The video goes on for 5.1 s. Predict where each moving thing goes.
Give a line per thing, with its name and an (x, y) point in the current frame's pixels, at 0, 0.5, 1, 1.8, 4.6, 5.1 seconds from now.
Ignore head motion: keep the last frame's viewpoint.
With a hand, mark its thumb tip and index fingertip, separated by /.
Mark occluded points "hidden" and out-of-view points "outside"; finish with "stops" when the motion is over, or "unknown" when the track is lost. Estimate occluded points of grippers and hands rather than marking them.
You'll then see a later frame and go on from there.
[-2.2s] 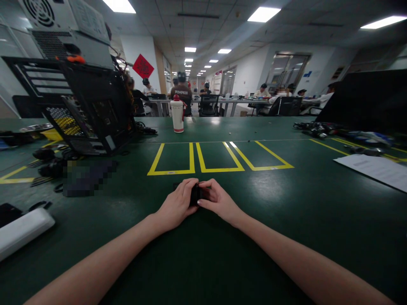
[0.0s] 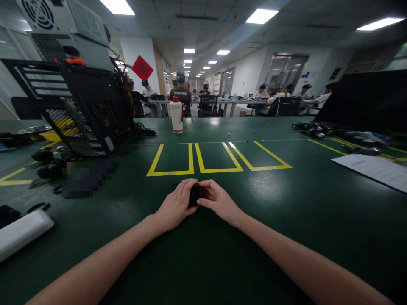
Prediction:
small black device: (193, 194) (194, 194) (193, 195) (194, 195) hidden (159, 209)
right hand: (200, 202)/(199, 186) (200, 199)/(199, 185) (201, 196)/(199, 186) (202, 203)/(199, 187) (256, 206)/(252, 204) (207, 194)/(204, 193)

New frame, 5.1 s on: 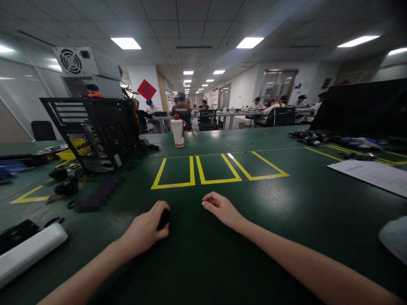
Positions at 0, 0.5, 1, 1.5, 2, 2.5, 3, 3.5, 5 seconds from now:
small black device: (163, 219) (198, 195) (198, 199) stops
left hand: (166, 226)/(168, 212) (205, 205)/(202, 184) (203, 211)/(204, 188) stops
right hand: (206, 203)/(204, 202) (203, 195)/(202, 187) (205, 204)/(203, 194) (205, 199)/(203, 192) (205, 205)/(203, 194) (205, 204)/(203, 194) (204, 202)/(202, 192) (204, 201)/(203, 193) (204, 205)/(202, 193)

